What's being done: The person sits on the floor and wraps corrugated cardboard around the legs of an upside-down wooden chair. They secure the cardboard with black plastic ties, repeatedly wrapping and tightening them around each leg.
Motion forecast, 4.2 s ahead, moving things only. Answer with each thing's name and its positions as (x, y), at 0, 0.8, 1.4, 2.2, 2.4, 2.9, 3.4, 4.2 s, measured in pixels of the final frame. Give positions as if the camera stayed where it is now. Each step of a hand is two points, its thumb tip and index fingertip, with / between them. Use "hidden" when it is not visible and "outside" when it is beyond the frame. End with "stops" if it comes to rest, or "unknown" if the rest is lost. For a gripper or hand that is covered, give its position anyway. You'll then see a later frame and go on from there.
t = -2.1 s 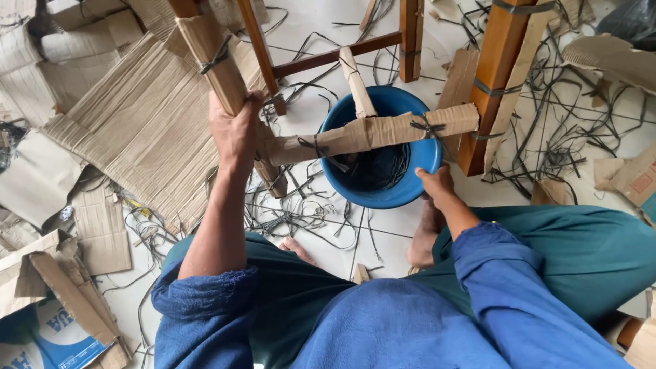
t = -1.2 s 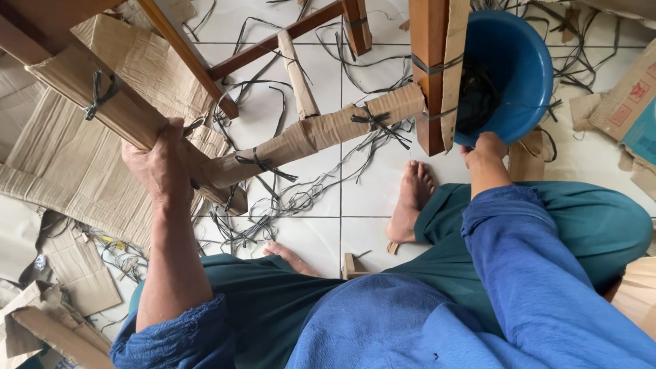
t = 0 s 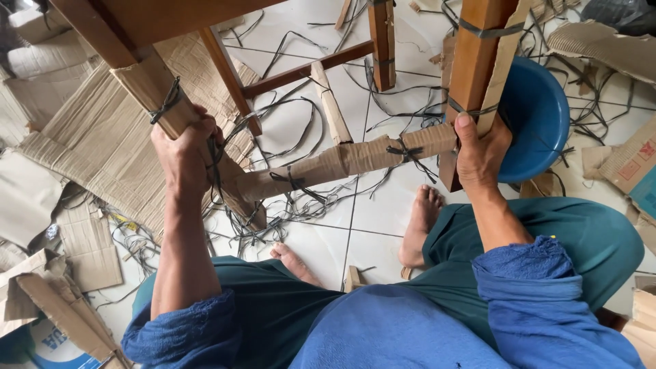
wooden chair: (308, 67) (255, 94) (258, 91) (240, 95) (252, 102) (266, 69) (271, 37) (265, 34)
left hand: (212, 123)/(208, 114) (167, 191)/(147, 166) (226, 222)/(181, 176) (374, 246)/(332, 209) (383, 253)/(348, 213) (383, 232)/(350, 190) (394, 214)/(358, 171) (139, 153)/(91, 148)
right hand: (454, 105)/(457, 112) (441, 116)/(438, 152) (426, 133)/(423, 155) (398, 113)/(388, 123) (399, 109)/(393, 119) (438, 84)/(430, 92) (403, 124)/(438, 88) (375, 129)/(375, 103)

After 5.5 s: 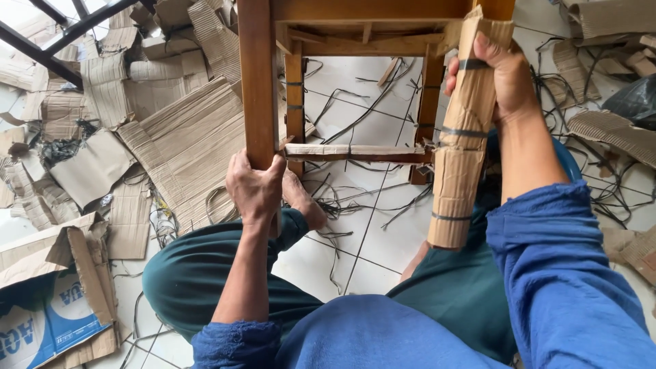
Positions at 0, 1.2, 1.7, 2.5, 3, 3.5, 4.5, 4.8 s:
wooden chair: (364, 56) (365, 73) (368, 77) (374, 92) (370, 97) (390, 95) (390, 108) (393, 108)
blue plastic bucket: (562, 164) (562, 164) (562, 164) (562, 164) (562, 164) (562, 164) (500, 223) (418, 224)
left hand: (279, 154)/(264, 160) (284, 130)/(269, 143) (285, 119)/(270, 126) (295, 110)/(276, 118) (306, 116)/(301, 127) (325, 116)/(318, 128) (328, 111)/(322, 122) (325, 113)/(317, 127)
right hand: (475, 38)/(463, 48) (462, 18)/(446, 35) (458, 24)/(447, 35) (426, 102)/(492, 57) (462, 106)/(477, 84) (552, 90)/(561, 73) (551, 236)/(555, 228) (468, 223)/(471, 217)

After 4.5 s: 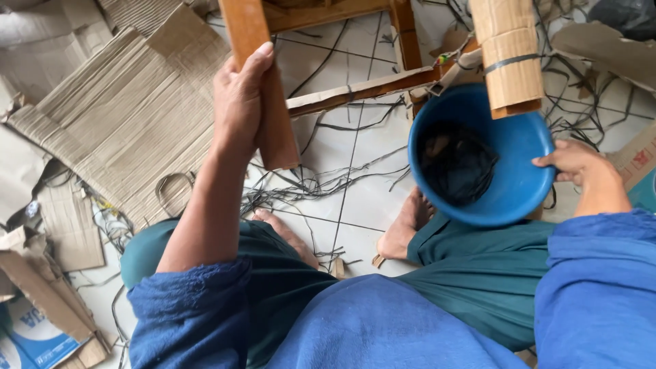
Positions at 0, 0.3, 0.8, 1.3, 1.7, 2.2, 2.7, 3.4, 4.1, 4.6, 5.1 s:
wooden chair: (354, 36) (358, 34) (354, 19) outside outside outside outside outside stops
blue plastic bucket: (482, 154) (397, 167) (346, 151) (349, 161) stops
rectangular corrugated cardboard piece: (451, 56) (451, 56) (451, 56) (451, 56) (451, 56) (517, 1) outside outside (269, 37) (269, 37) (267, 45)
left hand: (269, 51)/(265, 67) (265, 53)/(260, 75) (263, 41)/(261, 58) (288, 18)/(288, 37) (272, 25)/(279, 45) (261, 27)/(272, 45) (251, 48)/(258, 64) (211, 47)/(231, 61) (313, 63)/(244, 18) (295, 70)/(233, 18) (302, 77)/(235, 25)
right hand: (532, 160)/(536, 150) (449, 158)/(451, 150) (391, 158)/(406, 150) (452, 124)/(449, 120) (486, 97)/(480, 93) (460, 90)/(463, 99) outside outside (309, 51)/(316, 66) (304, 36)/outside outside

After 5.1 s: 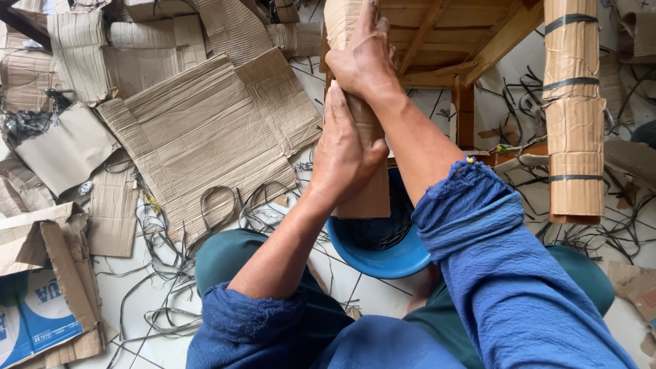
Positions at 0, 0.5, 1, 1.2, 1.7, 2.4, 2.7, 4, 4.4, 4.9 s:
rectangular corrugated cardboard piece: (359, 108) (358, 101) (363, 106) (361, 104) (365, 114) (367, 119) (369, 110) (357, 104) (358, 105) (363, 112)
left hand: (381, 140)/(335, 85) (379, 175)/(338, 109) (384, 162)/(340, 98) (381, 163)/(338, 98) (390, 155)/(342, 95) (383, 179)/(339, 121) (387, 162)/(345, 123) (375, 23)/(363, 18) (372, 39)/(345, 18) (385, 123)/(339, 83)
right hand: (337, 59)/outside (345, 47)/(360, 14) (343, 40)/(354, 25) (342, 40)/(354, 32) (353, 95)/(341, 76) (357, 103)/(353, 80) (359, 104)/(352, 84) (355, 96)/(354, 74) (354, 95)/(358, 67) (354, 103)/(353, 68)

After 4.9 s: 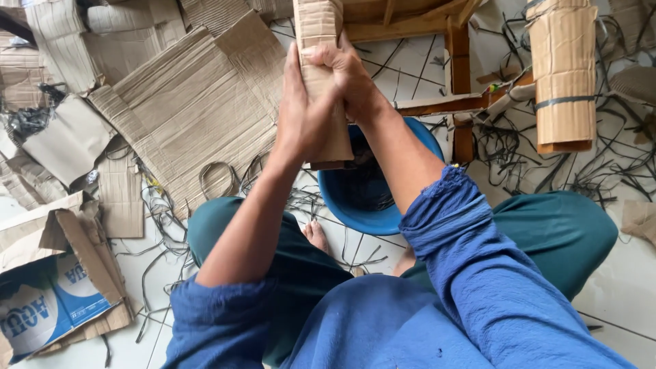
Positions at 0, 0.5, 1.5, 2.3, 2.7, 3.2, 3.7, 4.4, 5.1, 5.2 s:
rectangular corrugated cardboard piece: (322, 70) (321, 102) (334, 114) (324, 85) (324, 85) (324, 85) (324, 85) (322, 76) stops
black plastic tie: hidden hidden hidden (401, 154) (416, 157) (337, 121) (328, 119) (326, 120) (325, 120) (329, 116)
left hand: (340, 78)/(293, 41) (342, 125)/(306, 77) (298, 80)/(274, 53) (390, 139)/(395, 115) (400, 163)/(408, 163) (299, 121)/(297, 128) (306, 128)/(315, 134) (348, 153)/(342, 148) (291, 108)/(350, 120) (297, 102)/(350, 120)
right hand: (310, 60)/(307, 22) (321, 71)/(316, 79) (365, 171)/(363, 171) (403, 152)/(401, 159) (424, 145)/(422, 155) (372, 111)/(376, 119) (349, 117)/(350, 126) (322, 131)/(309, 145) (334, 126)/(329, 133) (347, 134)/(342, 141)

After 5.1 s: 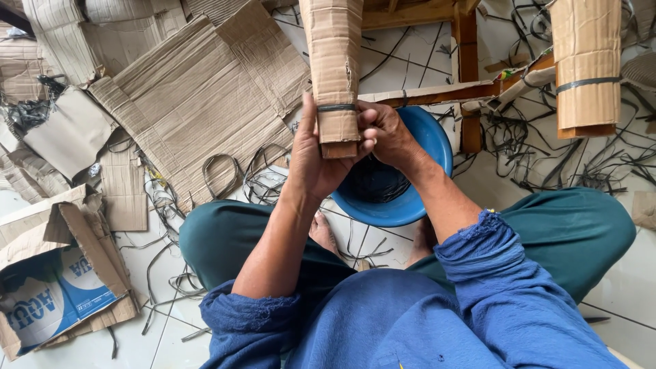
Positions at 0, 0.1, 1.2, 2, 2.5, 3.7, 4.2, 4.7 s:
rectangular corrugated cardboard piece: (333, 59) (336, 56) (329, 35) (325, 46) (331, 43) stops
black plastic tie: (336, 108) (340, 104) (332, 90) (341, 77) (335, 80) (331, 90) (350, 82) (350, 91)
left hand: (303, 95)/(362, 107) (309, 89)/(362, 107) (314, 89)/(333, 92) (340, 90)/(344, 95) (340, 89)/(343, 103) (344, 97)/(341, 117) (351, 88)/(354, 101) (343, 81)/(338, 99)
right hand: (345, 114)/(341, 120) (357, 122)/(353, 129) (331, 74)/(351, 93) (338, 26)/(356, 44) (352, 105)/(353, 92) (333, 86)/(335, 82) (344, 68)/(349, 69) (355, 99)/(357, 77)

